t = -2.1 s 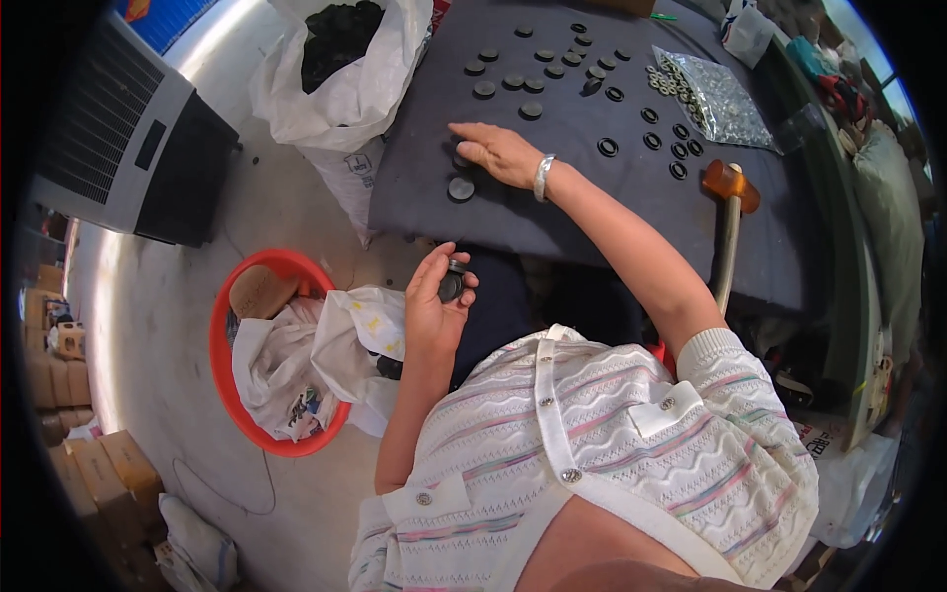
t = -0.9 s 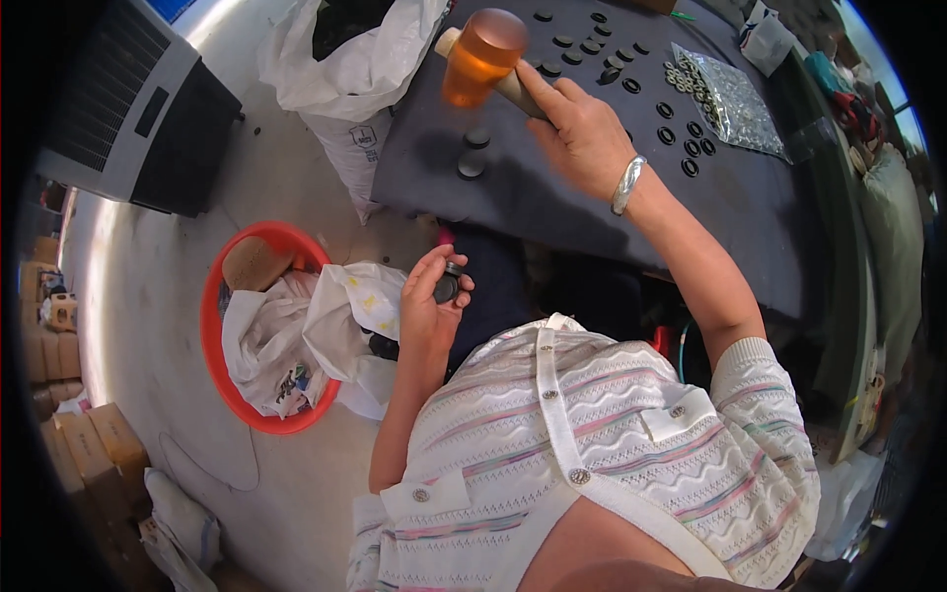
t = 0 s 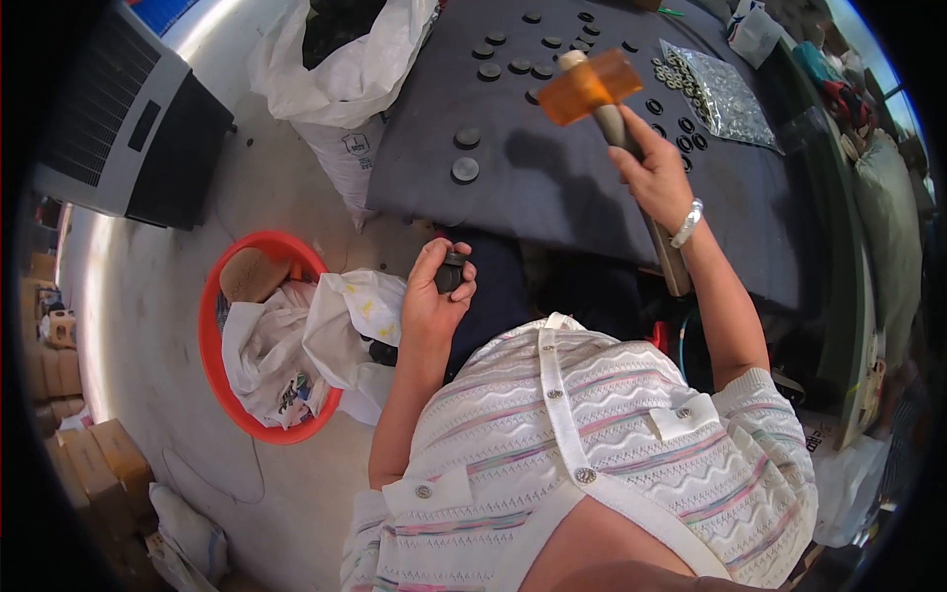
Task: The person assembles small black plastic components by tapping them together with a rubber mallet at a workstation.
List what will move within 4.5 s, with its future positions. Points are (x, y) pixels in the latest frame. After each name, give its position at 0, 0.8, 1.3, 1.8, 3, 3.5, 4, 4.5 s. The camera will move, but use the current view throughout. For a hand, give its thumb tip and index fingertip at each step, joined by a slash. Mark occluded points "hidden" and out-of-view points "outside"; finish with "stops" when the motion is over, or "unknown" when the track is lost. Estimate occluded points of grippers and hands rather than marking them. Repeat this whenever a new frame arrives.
orange rubber mallet with wooden handle: (608, 121) (739, 209) stops
small white sack with yellow print: (358, 332) (358, 332) (358, 332) (358, 332) (371, 347) (388, 329) (378, 313) (347, 385)
handful of black plastic caps: (450, 271) (433, 199) (375, 334) (369, 342) hidden hidden hidden hidden
round black plastic cap: (465, 169) (443, 178) (370, 314) hidden hidden hidden hidden hidden
round black plastic cap: (466, 138) (466, 138) (469, 139) (391, 253) hidden hidden hidden hidden
left hand: (436, 243)/(445, 236) (443, 190)/(446, 181) (356, 321)/(371, 300) (353, 336)/(366, 330) (363, 348)/(347, 351) (377, 366)/(369, 369) (361, 337)/(355, 335) (295, 410)/(289, 409)
right hand: (614, 152)/(618, 107) (569, 150)/(565, 119) (475, 151)/(459, 133) (400, 251)/(381, 251) (384, 315)/(385, 293) (426, 296)/(424, 283) (416, 270)/(402, 271) (384, 315)/(360, 321)

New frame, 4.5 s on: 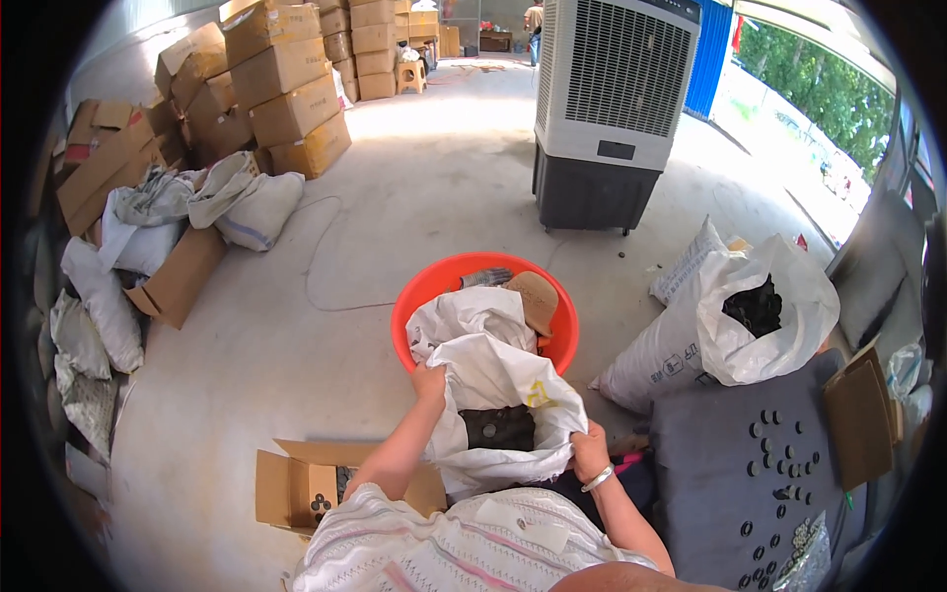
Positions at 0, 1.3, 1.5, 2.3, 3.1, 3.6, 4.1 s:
small white sack with yellow print: (500, 417) (580, 392) stops
round black plastic cap: hidden (790, 451) (790, 451) (790, 451) (790, 451) (790, 451) (775, 432)
handful of black plastic caps: hidden (753, 428) (761, 419) (772, 417) (759, 428) (736, 446) (737, 431)
stack of black plastic caps: hidden hidden hidden (787, 449) (780, 468) (753, 446) hidden
left hand: (442, 363)/(439, 356) (747, 436)/(761, 421) (749, 437)/(759, 425) (776, 412)/(782, 400) (769, 416)/(769, 423) (749, 423)/(760, 436) (744, 403)/(755, 414)
right hand: (566, 436)/(557, 418) (760, 473)/(768, 465) (765, 462)/(772, 453) (782, 453)/(785, 449) (777, 467)/(781, 453) (764, 439)/(773, 431) (769, 441)/(773, 430)

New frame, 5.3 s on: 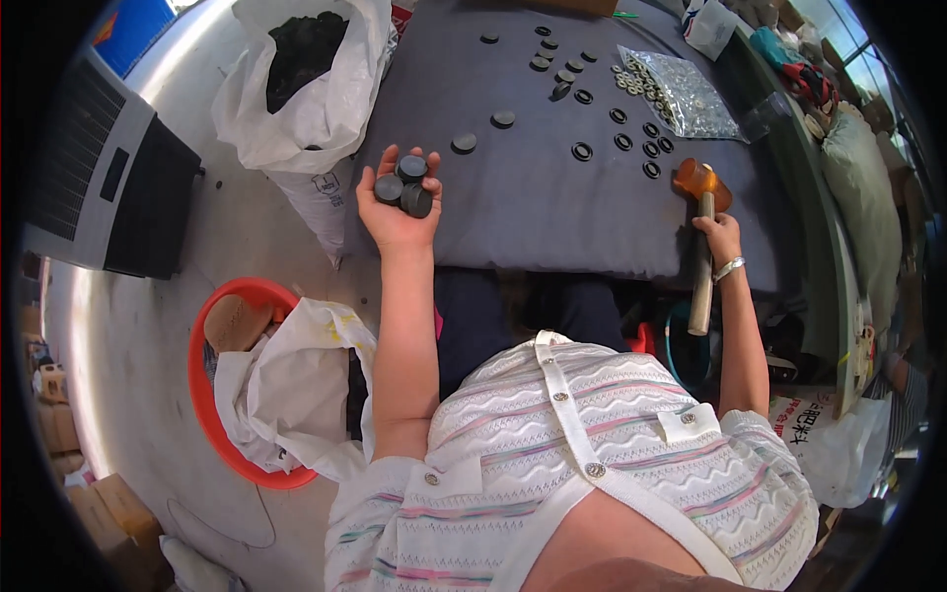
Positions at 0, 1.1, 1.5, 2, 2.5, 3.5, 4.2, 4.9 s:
orange rubber mallet with wooden handle: (706, 207) (541, 138) (573, 182) stops
round black plastic cap: (463, 142) (463, 142) (463, 142) (450, 156) hidden hidden hidden hidden
round black plastic cap: (503, 118) (503, 118) (503, 118) (501, 116) (500, 114) (478, 122) hidden hidden
handful of black plastic caps: (404, 185) (412, 194) (423, 215) (447, 203) (452, 202) (442, 226) hidden hidden
left hand: (367, 170)/(391, 150) (375, 171)/(405, 151) (388, 186)/(418, 168) (423, 170)/(447, 163) (428, 173)/(454, 160) (400, 208)/(429, 184) (315, 402)/(295, 392) (430, 189)/(434, 178)
right hand: (695, 219)/(705, 222) (557, 174)/(542, 132) (511, 152)/(512, 136) (456, 165)/(436, 146) (503, 130)/(488, 111) (479, 121)/(454, 117) (363, 299)/(340, 286) (556, 84)/(556, 75)

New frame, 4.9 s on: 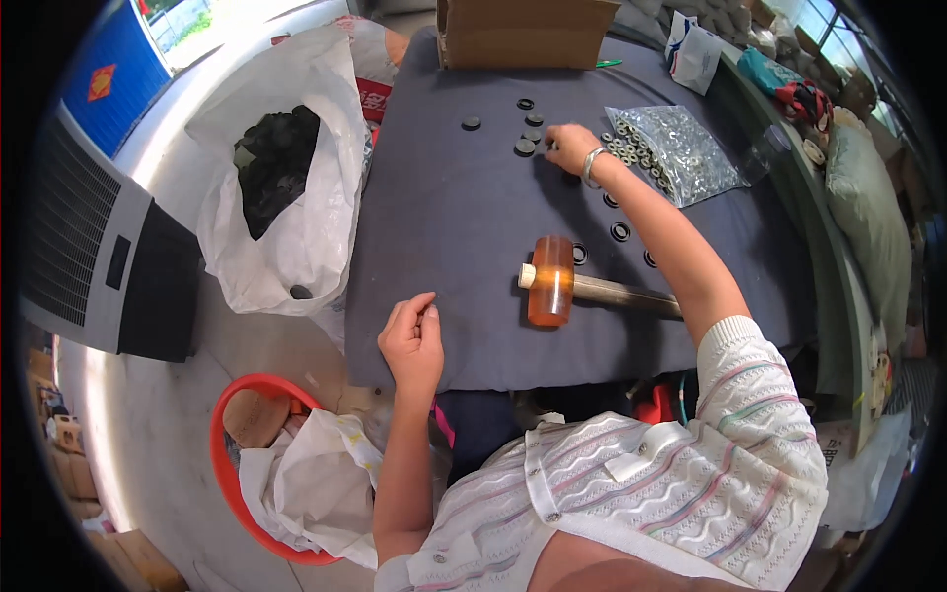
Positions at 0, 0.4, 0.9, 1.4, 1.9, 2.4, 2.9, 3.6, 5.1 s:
orange rubber mallet with wooden handle: (577, 287) (577, 287) (577, 287) (577, 287) (577, 287) (577, 287) (577, 287) (577, 287) (751, 238)
small white sack with yellow print: (334, 477) (334, 477) (334, 477) (334, 477) (334, 477) (334, 477) (334, 477) (352, 478) (390, 464)
small stack of black plastic caps: hidden hidden hidden hidden (470, 122) (453, 187) (330, 490) hidden hidden
stack of black plastic caps: (552, 144) (564, 135) (570, 138) (571, 119) (522, 111) (514, 161) (367, 463) hidden hidden
left hand: (428, 309)/(430, 297) (464, 226)/(463, 214) (538, 152)/(519, 143) (540, 136)/(530, 127) (477, 126)/(471, 116) (436, 175)/(445, 165) (315, 488)/(312, 472) (392, 453)/(375, 450) (536, 199)/(519, 157)
right hand: (551, 158)/(550, 147) (564, 148)/(560, 133) (568, 148)/(571, 134) (569, 126)/(566, 115) (532, 121)/(519, 115) (509, 173)/(495, 149) (378, 484)/(349, 467) (425, 463)/(394, 446) (749, 267)/(760, 262)

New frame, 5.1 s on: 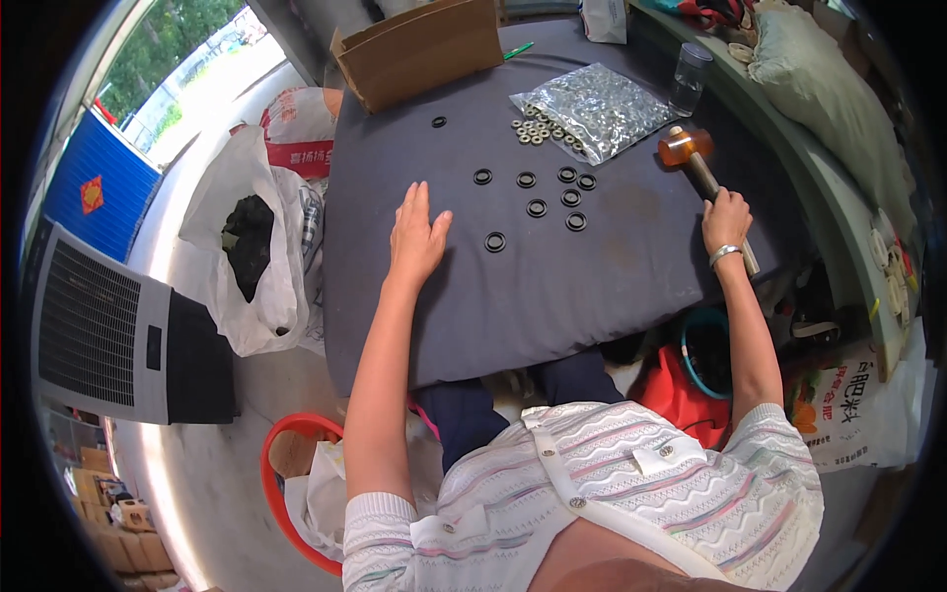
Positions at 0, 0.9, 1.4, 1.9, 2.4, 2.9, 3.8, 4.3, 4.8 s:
bunch of black plastic rings: (550, 195) (533, 188) (591, 200) (651, 216) stops
left hand: (449, 211)/(425, 180) (499, 185)/(493, 164) (645, 216)/(638, 195) (273, 228)/(274, 218) (265, 262)/(267, 262) (283, 253)/(275, 262) (290, 248)/(262, 254) (269, 243)/(260, 250) (258, 236)/(257, 245)
right hand: (705, 201)/(717, 192) (534, 202)/(532, 170) (651, 226)/(642, 202) (434, 201)/(411, 189) (257, 235)/(259, 238) (289, 230)/(294, 220) (266, 237)/(294, 224) (259, 238)/(283, 232) (263, 224)/(271, 229)

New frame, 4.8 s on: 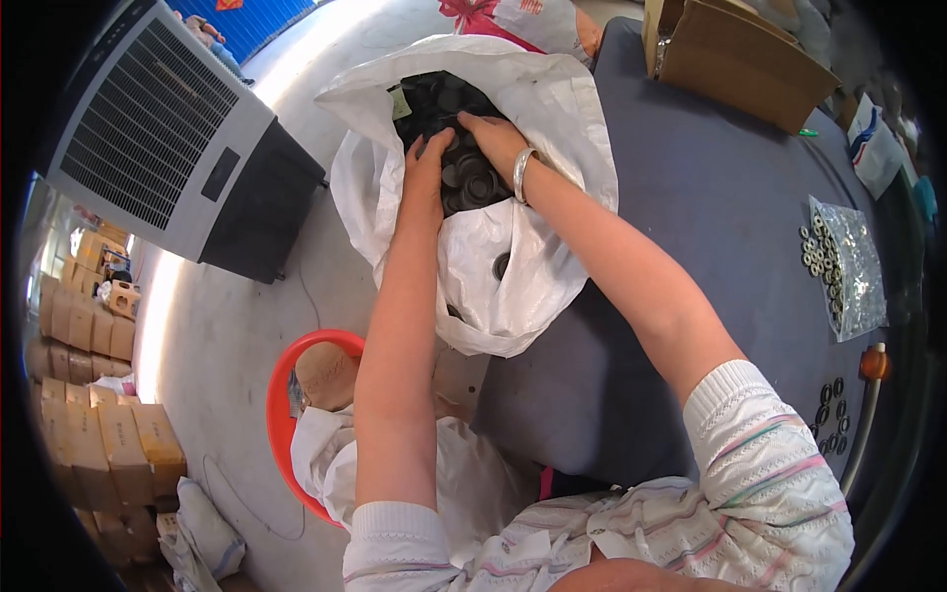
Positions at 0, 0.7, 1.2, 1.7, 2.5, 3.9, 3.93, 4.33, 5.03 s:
heap of black plastic discs: (466, 170) (450, 126) (552, 43) (747, 263) (726, 304) (732, 332) stops
left hand: (452, 128)/(432, 131) (413, 98)/(419, 95) (517, 6)/(518, 8) (746, 237)/(737, 222) (706, 345)/(716, 289) (735, 231)/(731, 220) (736, 227)/(732, 216) (731, 223)/(722, 220) (736, 244)/(735, 233)
right hand: (462, 113)/(463, 122) (452, 78)/(444, 88) outside/(576, 4) (771, 242)/(760, 239) (750, 350)/(761, 305) (772, 261)/(772, 249) (774, 262)/(775, 250) (777, 258)/(774, 249) (744, 223)/(737, 210)

